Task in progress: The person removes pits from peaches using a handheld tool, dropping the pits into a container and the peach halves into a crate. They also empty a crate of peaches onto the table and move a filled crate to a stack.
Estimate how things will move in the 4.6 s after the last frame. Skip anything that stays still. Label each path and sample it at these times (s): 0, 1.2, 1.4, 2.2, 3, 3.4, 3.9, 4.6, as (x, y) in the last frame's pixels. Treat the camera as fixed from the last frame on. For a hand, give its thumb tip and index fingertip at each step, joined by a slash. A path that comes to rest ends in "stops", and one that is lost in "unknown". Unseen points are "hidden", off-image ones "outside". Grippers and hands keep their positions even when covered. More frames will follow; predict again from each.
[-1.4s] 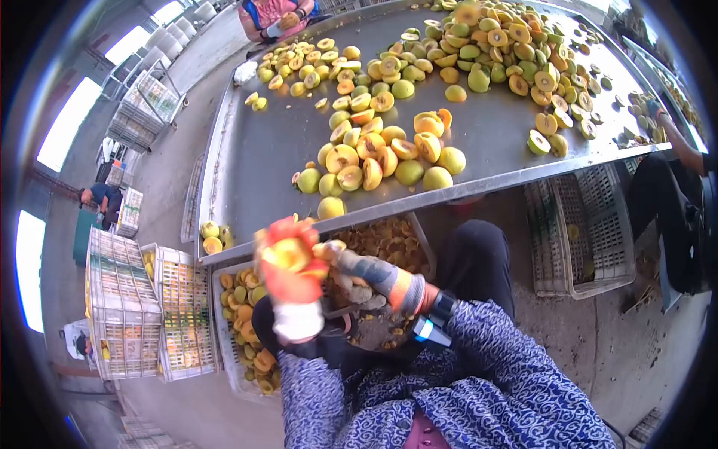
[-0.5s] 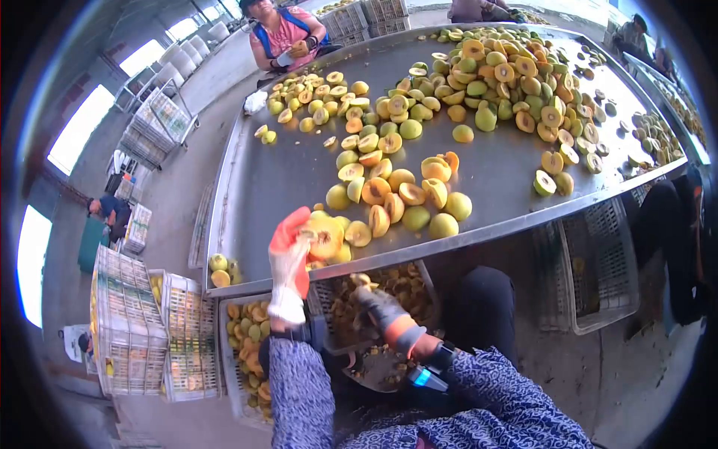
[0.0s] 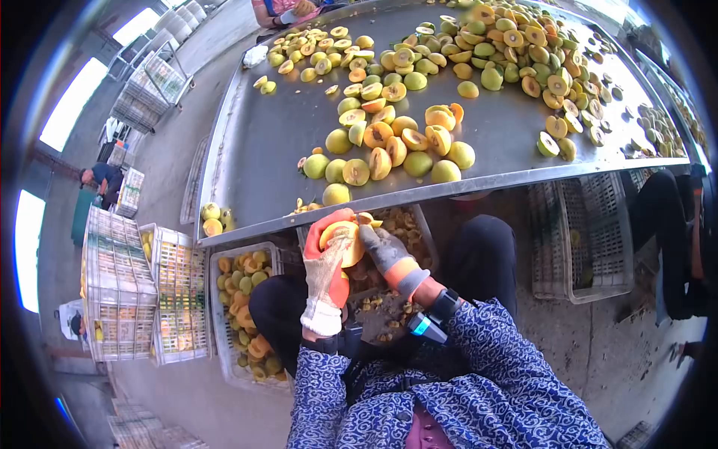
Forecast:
metal pitting tool: (366, 220) (357, 228) (352, 231) (342, 244) (340, 262) (338, 265) (341, 263) (340, 259)
large yellow-orange peach half: (342, 241) (345, 239) (329, 249) (325, 251) (330, 254) (328, 256) (334, 256) (334, 251)
left hand: (343, 233)/(342, 216) (351, 229)/(345, 218) (305, 235)/(319, 225) (293, 237)/(317, 221) (307, 240)/(322, 228) (304, 240)/(324, 227) (320, 235)/(329, 231) (330, 231)/(337, 229)
right hand: (361, 225)/(352, 238) (362, 228)/(354, 251) (359, 234)/(355, 253) (344, 250)/(347, 266) (332, 272)/(348, 267) (328, 276)/(337, 266) (334, 272)/(347, 266) (335, 271)/(342, 264)

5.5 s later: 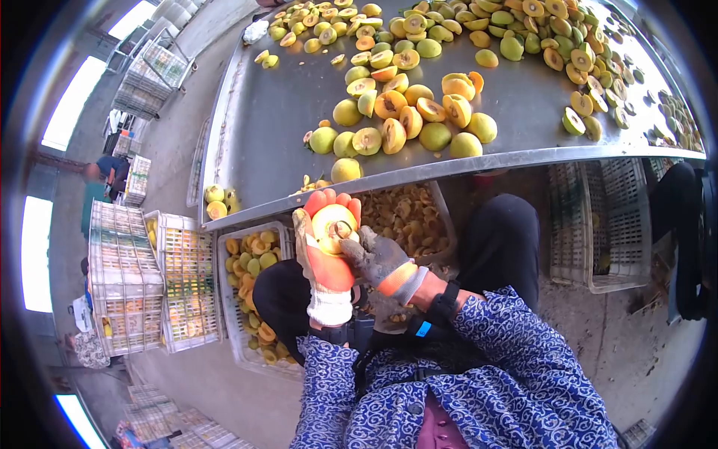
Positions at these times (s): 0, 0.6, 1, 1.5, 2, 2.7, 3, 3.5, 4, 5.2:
metal pitting tool: (350, 235) (349, 233) (353, 231) (345, 244) (348, 251) (336, 249) (334, 247) (334, 240) (334, 246) (338, 233)
large yellow-orange peach half: (334, 228) (339, 225) (339, 224) (335, 237) (341, 241) (334, 239) (335, 234) (335, 227) (335, 234) (339, 214)
left hand: (294, 215)/(318, 196) (306, 218)/(321, 196) (296, 228)/(317, 196) (307, 218)/(334, 206) (320, 220)/(345, 217) (300, 223)/(324, 212) (303, 218)/(326, 208) (303, 215)/(326, 201) (294, 215)/(332, 207) (299, 204)/(342, 198)
right hand: (340, 242)/(350, 245) (339, 239)/(347, 241) (344, 235)/(339, 236) (339, 258)/(346, 248) (341, 263)/(348, 252) (327, 259)/(331, 269) (334, 252)/(330, 264) (333, 249)/(330, 262) (341, 275)/(326, 267) (336, 246)/(335, 260)

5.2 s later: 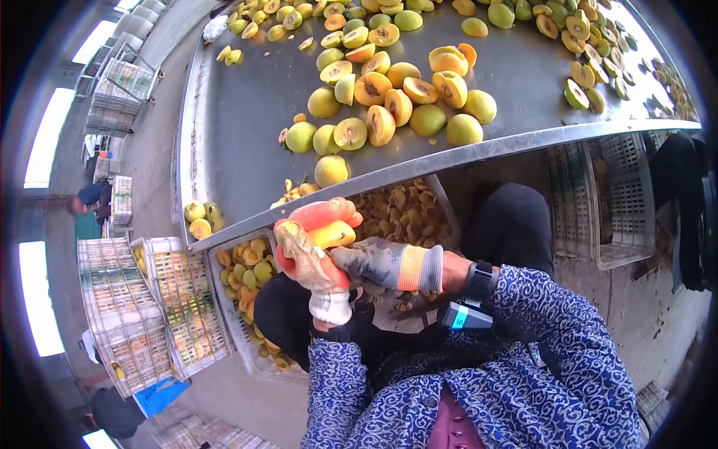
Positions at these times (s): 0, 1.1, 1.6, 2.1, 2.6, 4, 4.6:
metal pitting tool: (332, 251) (340, 244) (336, 248) (373, 249) (345, 238) (350, 241) (359, 249)
large yellow-orange peach half: (331, 236) (328, 225) (335, 233) (312, 228) (308, 261) (288, 248) (346, 215)
left hand: (282, 236)/(331, 214) (273, 201)/(314, 208) (281, 230)/(330, 210) (275, 205)/(302, 193) (318, 266)/(291, 229) (291, 245)/(267, 215) (346, 215)/(337, 182)
right hand: (333, 268)/(333, 280) (335, 260)/(334, 266) (335, 275)/(333, 277) (366, 222)/(372, 253) (343, 254)/(347, 250) (358, 259)/(364, 245) (357, 266)/(360, 251)

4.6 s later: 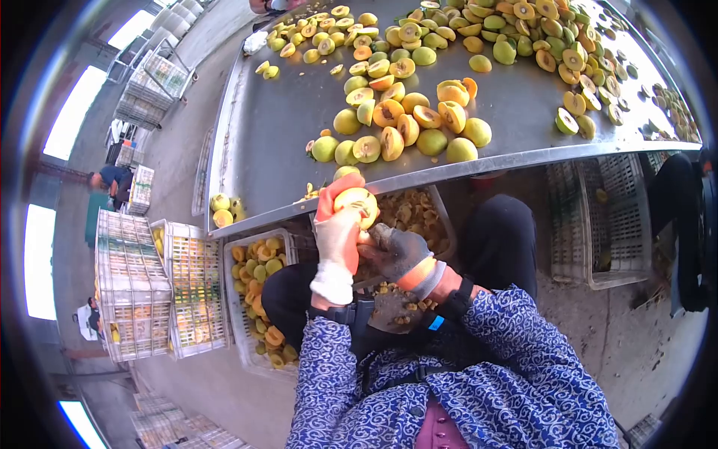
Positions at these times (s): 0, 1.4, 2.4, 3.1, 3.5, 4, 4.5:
metal pitting tool: (363, 237) (371, 208) (352, 232) (365, 235) (361, 248) (360, 253) (359, 259)
large yellow-orange peach half: (356, 208) (346, 220) hidden hidden hidden hidden hidden
orange peach half: (469, 88) (469, 88) (469, 88) (469, 88) (469, 88) (430, 89) (382, 95)
left hand: (356, 208)/(351, 181) (357, 221)/(341, 199) (317, 243)/(318, 226) (333, 169)/(325, 155) (408, 112)/(411, 85) (485, 78)/(481, 59) (386, 102)/(390, 79)
right hand: (360, 251)/(364, 239) (371, 217)/(373, 218) (355, 245)/(359, 236) (359, 242)/(368, 243) (361, 254)/(365, 253) (358, 275)/(352, 269) (354, 260)/(360, 265)

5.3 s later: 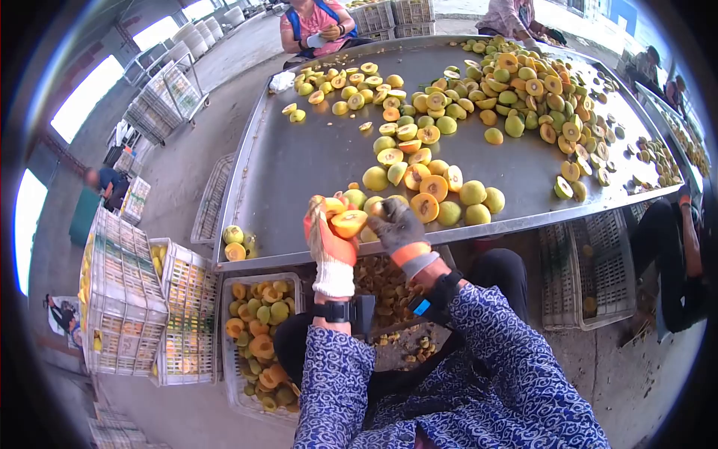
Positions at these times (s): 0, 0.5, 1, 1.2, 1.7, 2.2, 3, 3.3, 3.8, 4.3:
metal pitting tool: (375, 210) (360, 249) (358, 269) (360, 276) (368, 296) (382, 300) (392, 292) (378, 295) (372, 280) (381, 285)
orange peach half: (349, 222) (344, 246) (349, 263) (359, 268) (369, 284) (384, 288) (382, 281) (381, 279) (366, 271) (381, 263)
left hand: (318, 203)/(321, 199) (319, 241)/(328, 232) (323, 248)/(348, 238) (332, 253)/(359, 246) (354, 258)/(372, 266) (375, 269)/(386, 275) (391, 261)/(399, 273) (359, 240)/(385, 264) (326, 237)/(358, 250) (366, 219)/(380, 239)
right hand: (367, 217)/(375, 211) (355, 261)/(357, 259) (358, 282)/(361, 272) (358, 290)/(361, 281) (368, 313)/(360, 312) (380, 312)/(365, 311) (394, 299)/(396, 317) (384, 296)/(391, 319) (378, 283)/(374, 303) (389, 288)/(388, 307)

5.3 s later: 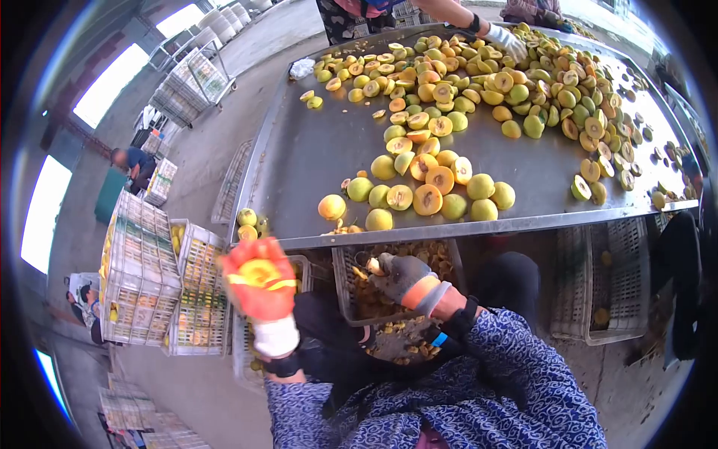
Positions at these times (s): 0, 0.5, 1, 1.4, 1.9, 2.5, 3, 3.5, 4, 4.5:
metal pitting tool: (374, 266) (371, 257) (369, 254) (371, 242) (370, 250) (370, 253) (377, 257) (372, 258) (376, 273) (363, 272)
pale yellow peach half: (332, 207) (332, 207) (325, 200) (349, 229) (367, 242) (371, 242) (383, 245) (384, 242) (381, 252) (359, 256)
left hand: (227, 257)/(246, 258) (237, 256)/(223, 252) (328, 192)/(329, 184) (321, 221)/(339, 200) (340, 232)/(357, 212) (348, 226)/(368, 214) (368, 228)/(378, 223) (362, 224)/(383, 223) (375, 237)/(385, 233) (327, 232)/(353, 222)
right hand: (376, 278)/(376, 265) (360, 267)/(363, 258) (364, 262)/(363, 258) (370, 251)/(367, 241) (371, 268)/(366, 255) (372, 253)/(365, 278) (380, 257)/(384, 289) (374, 269)/(367, 284) (377, 269)/(374, 290) (366, 282)/(356, 287)

